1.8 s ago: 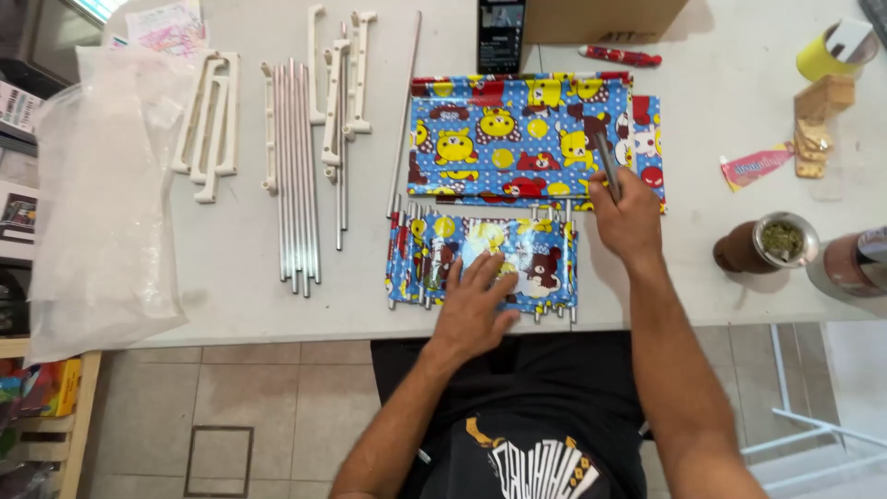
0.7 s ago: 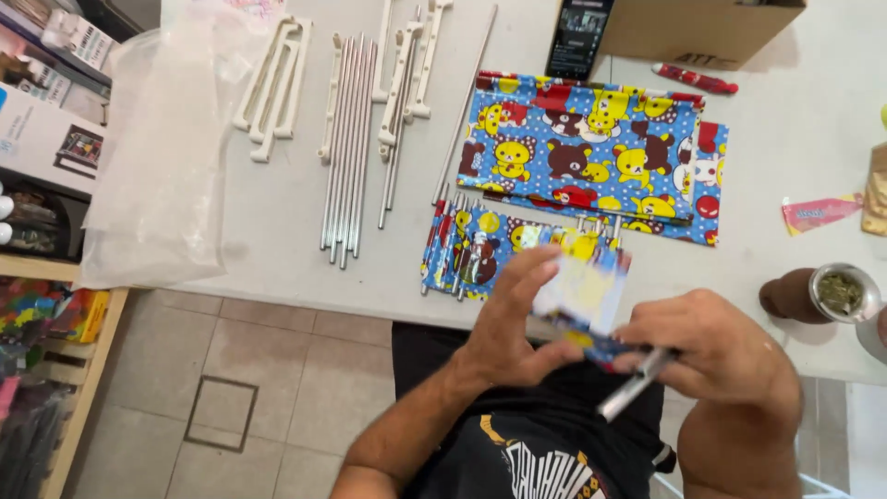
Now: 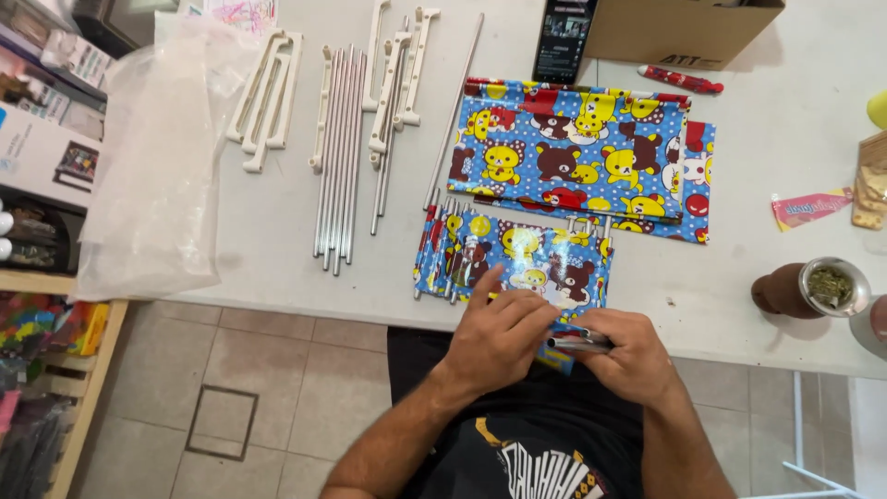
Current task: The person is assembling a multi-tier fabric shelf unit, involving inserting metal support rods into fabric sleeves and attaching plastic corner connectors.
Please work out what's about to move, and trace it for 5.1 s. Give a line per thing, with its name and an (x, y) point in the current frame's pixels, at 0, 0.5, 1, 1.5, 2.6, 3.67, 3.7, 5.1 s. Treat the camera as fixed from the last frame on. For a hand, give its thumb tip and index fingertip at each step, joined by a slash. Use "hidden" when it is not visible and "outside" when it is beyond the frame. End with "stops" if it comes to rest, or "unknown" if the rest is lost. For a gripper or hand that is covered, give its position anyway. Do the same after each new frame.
small bear-print fabric sleeve: (549, 347) (530, 337) (548, 325) (546, 326) (532, 321) (519, 274) (518, 272) (525, 232)
short metal rod: (579, 344) (627, 310) (614, 313) (604, 310) (587, 296) (523, 188) (524, 185) (534, 179)
short metal rod: (593, 338) (637, 299) (622, 308) (612, 309) (632, 293) (561, 295) (560, 297) (588, 271)
left hand: (555, 327)/(559, 310) (540, 324)/(540, 279) (551, 329)/(559, 281) (553, 329)/(562, 282) (546, 293)/(540, 284) (546, 199)/(568, 190) (544, 193)/(567, 182) (534, 280)/(534, 266)
right hand: (563, 342)/(560, 335) (629, 315)/(606, 311) (605, 315)/(606, 310) (604, 312)/(605, 308) (636, 307)/(644, 287) (542, 328)/(554, 304) (541, 328)/(551, 307) (593, 283)/(588, 283)

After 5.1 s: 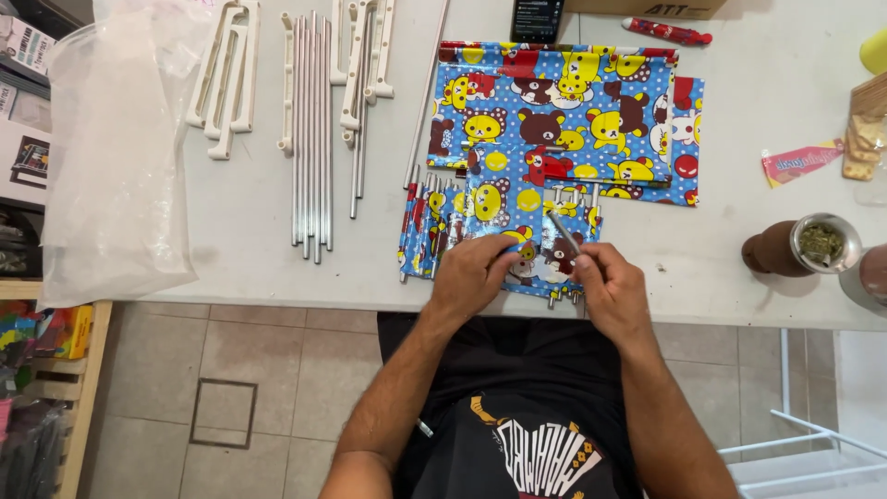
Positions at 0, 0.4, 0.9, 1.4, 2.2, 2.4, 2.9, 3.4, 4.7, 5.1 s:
small bear-print fabric sleeve: (506, 208) (508, 210) (509, 211) (510, 211) (508, 212) (509, 212) (507, 212) (509, 217) (528, 227) (530, 212)
short metal rod: (574, 244) (570, 263) (571, 264) (570, 268) (571, 275) (571, 277) (580, 287) (573, 283) (552, 287) (571, 281)
left hand: (518, 256)/(518, 242) (517, 255)/(518, 243) (516, 254)/(518, 242) (515, 254)/(518, 250) (518, 258)/(518, 255) (520, 261)/(519, 256) (526, 273)/(525, 267) (528, 278)/(526, 268) (516, 155)/(519, 140) (485, 152)/(488, 146)
right hand: (579, 256)/(574, 256) (582, 273)/(581, 267) (581, 273)/(579, 267) (579, 277)/(578, 272) (583, 281)/(577, 279) (587, 285)/(578, 289) (592, 293)/(590, 284) (586, 289)/(584, 280) (565, 263)/(561, 260) (581, 267)/(599, 247)

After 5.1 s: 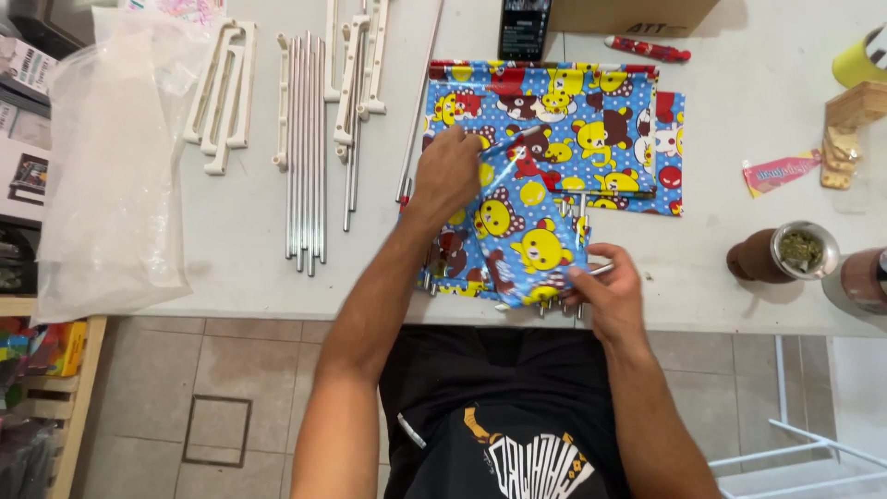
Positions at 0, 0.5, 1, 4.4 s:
small bear-print fabric sleeve: (520, 219) (495, 252) stops
short metal rod: (499, 146) (415, 244) (423, 233) (423, 233)
short metal rod: (561, 286) (575, 256) (594, 235) (594, 235)
mate cup with metal straw: (787, 254) (787, 254) (787, 254) (622, 295)
left hand: (475, 162)/(479, 155) (422, 250)/(413, 228) (509, 301)/(510, 292) (632, 356)/(616, 254)
right hand: (571, 272)/(589, 252) (580, 243)/(609, 213) (764, 291)/(806, 311) unknown

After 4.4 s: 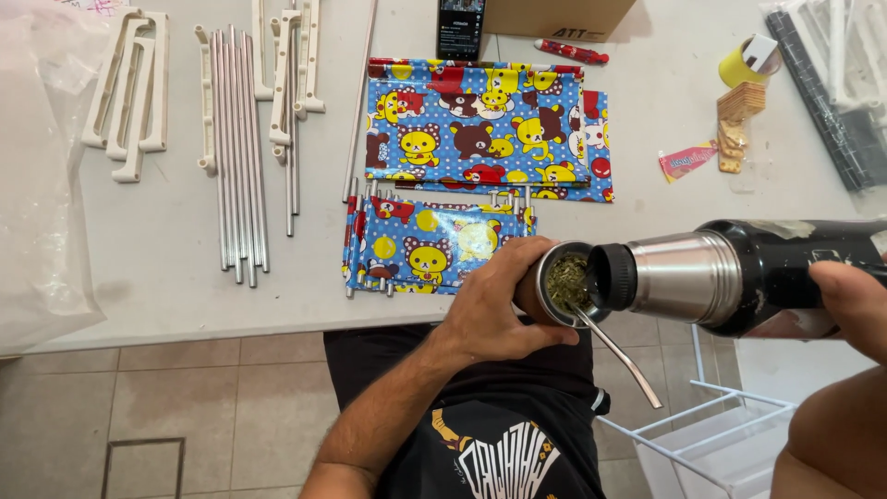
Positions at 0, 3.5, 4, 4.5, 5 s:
mate cup with metal straw: (561, 284) (549, 299) (562, 313) (584, 293) (695, 226)
left hand: (578, 338)/(557, 244) (564, 350)/(539, 261) (568, 365)/(547, 259) (570, 342)/(553, 246) (518, 334)/(511, 290)

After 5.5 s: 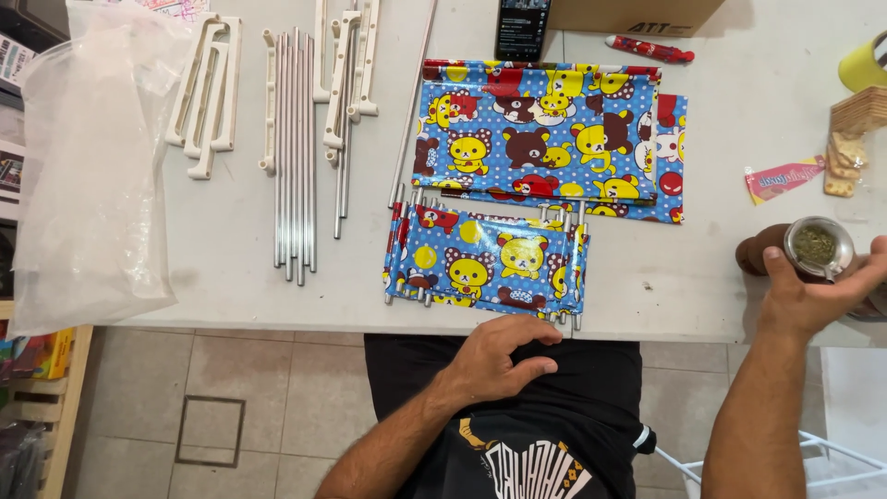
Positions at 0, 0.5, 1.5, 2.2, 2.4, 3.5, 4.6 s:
white plastic connector bracket: (338, 83) (338, 83) (323, 78) (293, 88) (304, 85) (319, 87) (319, 87)
bunch of long metal rods: (295, 152) (295, 152) (295, 152) (295, 152) (295, 152) (281, 119) (291, 119)
left hand: (556, 365)/(558, 336) (538, 346)/(540, 328) (336, 147)/(335, 138) (334, 170)/(311, 144) (346, 165)/(331, 145) (307, 213)/(285, 185) (330, 244)/(297, 211)
right hand: (774, 245)/(879, 241) (668, 301)/(716, 284) (606, 286)/(629, 267) stops

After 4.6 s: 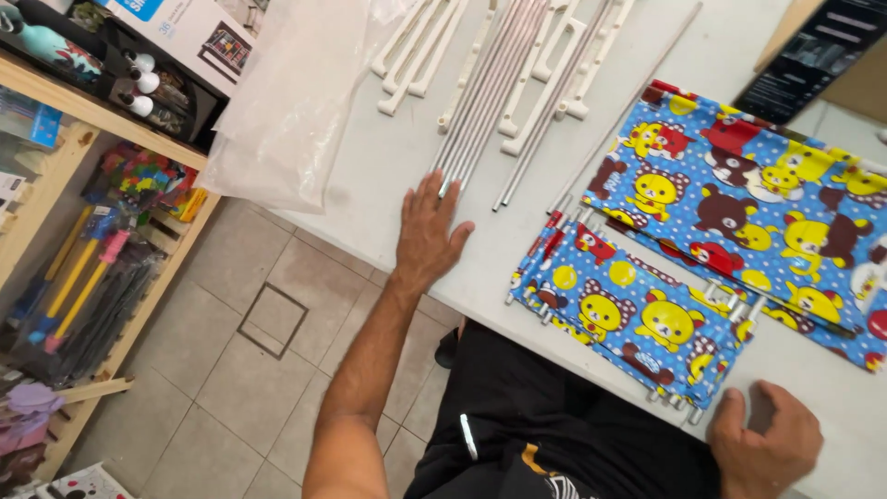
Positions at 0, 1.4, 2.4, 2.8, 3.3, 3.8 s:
small bear-print fabric sheet: (721, 191) (721, 191) (721, 200) (848, 160) outside outside
left hand: (470, 225)/(456, 183) (637, 344)/(640, 291) (638, 345)/(641, 294) (638, 344)/(644, 287) stops
right hand: (736, 389)/(767, 383) (720, 387)/(747, 383) (776, 245)/(848, 223) outside outside outside

